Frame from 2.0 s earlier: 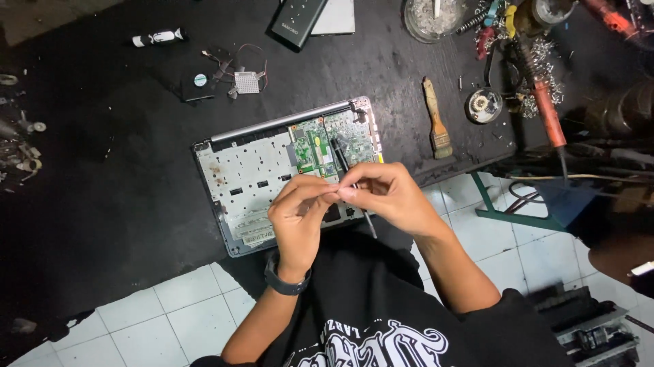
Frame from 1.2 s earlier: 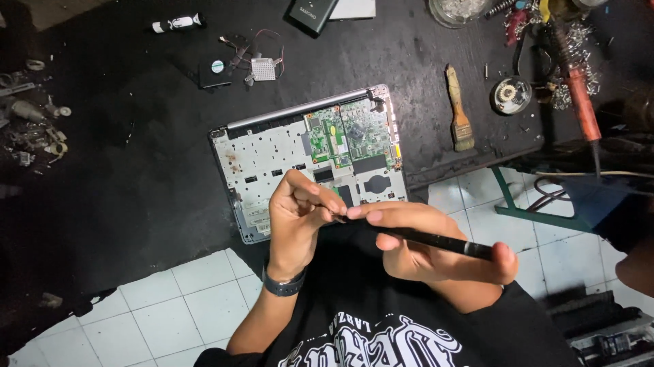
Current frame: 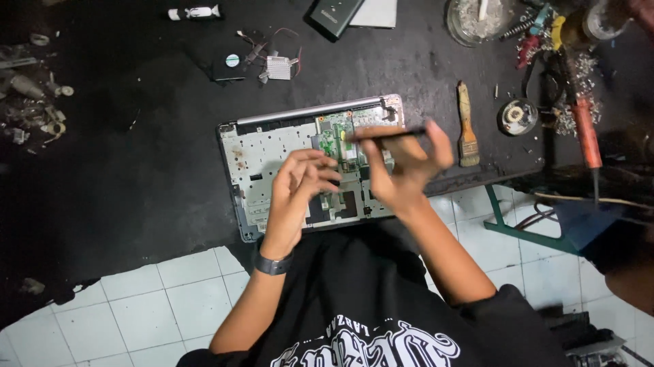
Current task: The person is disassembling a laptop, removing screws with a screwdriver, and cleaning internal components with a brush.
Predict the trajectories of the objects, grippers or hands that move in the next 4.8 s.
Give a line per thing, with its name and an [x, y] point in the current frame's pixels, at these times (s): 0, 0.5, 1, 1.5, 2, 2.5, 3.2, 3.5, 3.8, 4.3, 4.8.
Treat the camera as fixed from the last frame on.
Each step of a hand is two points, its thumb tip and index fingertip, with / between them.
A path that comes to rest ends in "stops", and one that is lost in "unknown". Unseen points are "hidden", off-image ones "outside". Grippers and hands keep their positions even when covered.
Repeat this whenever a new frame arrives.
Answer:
black precision screwdriver: [388, 136] [339, 98] [325, 115] [322, 108] [320, 104] [320, 116] [321, 108] [446, 159] [472, 205] [488, 196] [477, 210]
left hand: [319, 171]/[325, 157] [349, 175]/[344, 159] [346, 174]/[345, 161] [345, 175]/[345, 163] [344, 173]/[345, 164] [345, 172]/[346, 164] [310, 98]/[316, 88] outside outside outside [375, 178]/[381, 181]
right hand: [361, 142]/[428, 116] [332, 110]/[349, 76] [320, 120]/[320, 98] [318, 121]/[319, 100] [315, 121]/[312, 96] [316, 121]/[314, 98] [327, 119]/[322, 98] [421, 164]/[475, 152] [452, 209]/[502, 200] [465, 196]/[529, 191] [437, 204]/[434, 195]

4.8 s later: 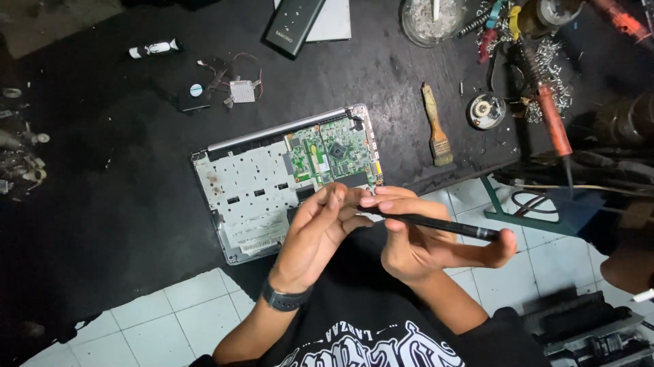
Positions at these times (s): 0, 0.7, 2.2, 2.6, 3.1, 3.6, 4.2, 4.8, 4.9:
black precision screwdriver: [429, 222] [416, 248] [369, 106] [368, 108] [378, 105] [372, 107] [371, 111] [379, 106] [393, 100]
left hand: [335, 197]/[343, 199] [345, 209]/[353, 210] [372, 194]/[371, 158] [373, 194]/[369, 161] [374, 194]/[370, 162] [376, 195]/[370, 164] [375, 196]/[371, 162] [372, 195]/[371, 164] [357, 189]/[361, 164]
right hand: [388, 221]/[388, 210] [382, 232]/[491, 266] [367, 114]/[386, 83] [362, 118]/[379, 89] [367, 114]/[394, 84] [363, 119]/[383, 87] [374, 117]/[386, 91] [380, 111]/[403, 87] [381, 107]/[422, 78]

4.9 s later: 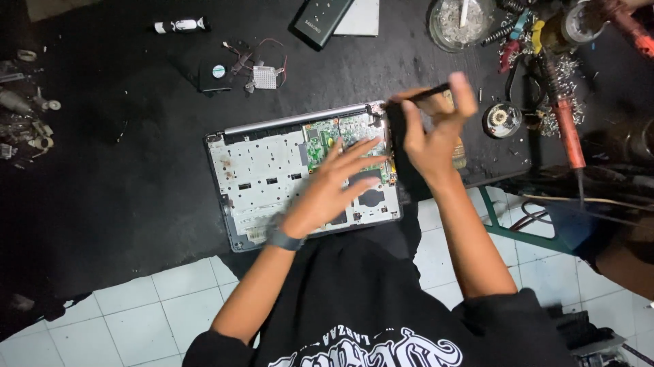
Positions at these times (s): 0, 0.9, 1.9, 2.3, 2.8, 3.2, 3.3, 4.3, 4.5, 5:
black precision screwdriver: [421, 95] [465, 158] [369, 139] [367, 139] [369, 134] [385, 137] [384, 143] [369, 139] stops
small square silver heatsink plate: [265, 77] [261, 99] [355, 150] [354, 148] [359, 148] [355, 145] [358, 142] [355, 143] stops
left hand: [376, 181]/[382, 156] [267, 104]/[255, 86] [352, 175]/[346, 151] [352, 176]/[346, 151] [351, 176]/[347, 147] [349, 175]/[339, 147] [347, 173]/[335, 143] [351, 175]/[348, 151] stops
right hand: [406, 102]/[456, 75] [444, 169]/[451, 148] [360, 149]/[374, 139] [360, 146]/[367, 135] [359, 157]/[370, 136] [363, 148]/[371, 139] [365, 155]/[380, 147] [357, 153]/[365, 134] [357, 153]/[367, 135] [365, 147]/[369, 136]

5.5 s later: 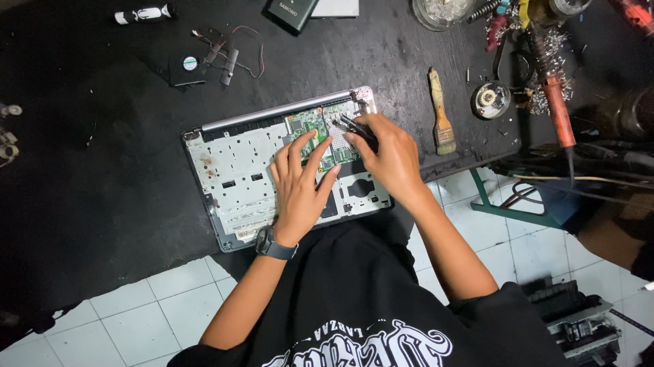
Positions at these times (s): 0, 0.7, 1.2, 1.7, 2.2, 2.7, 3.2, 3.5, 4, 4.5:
black precision screwdriver: [358, 127] [389, 11] outside outside outside outside outside outside outside outside
right hand: [350, 136]/[355, 124] [386, 14]/[405, 1] outside outside outside outside outside outside outside outside

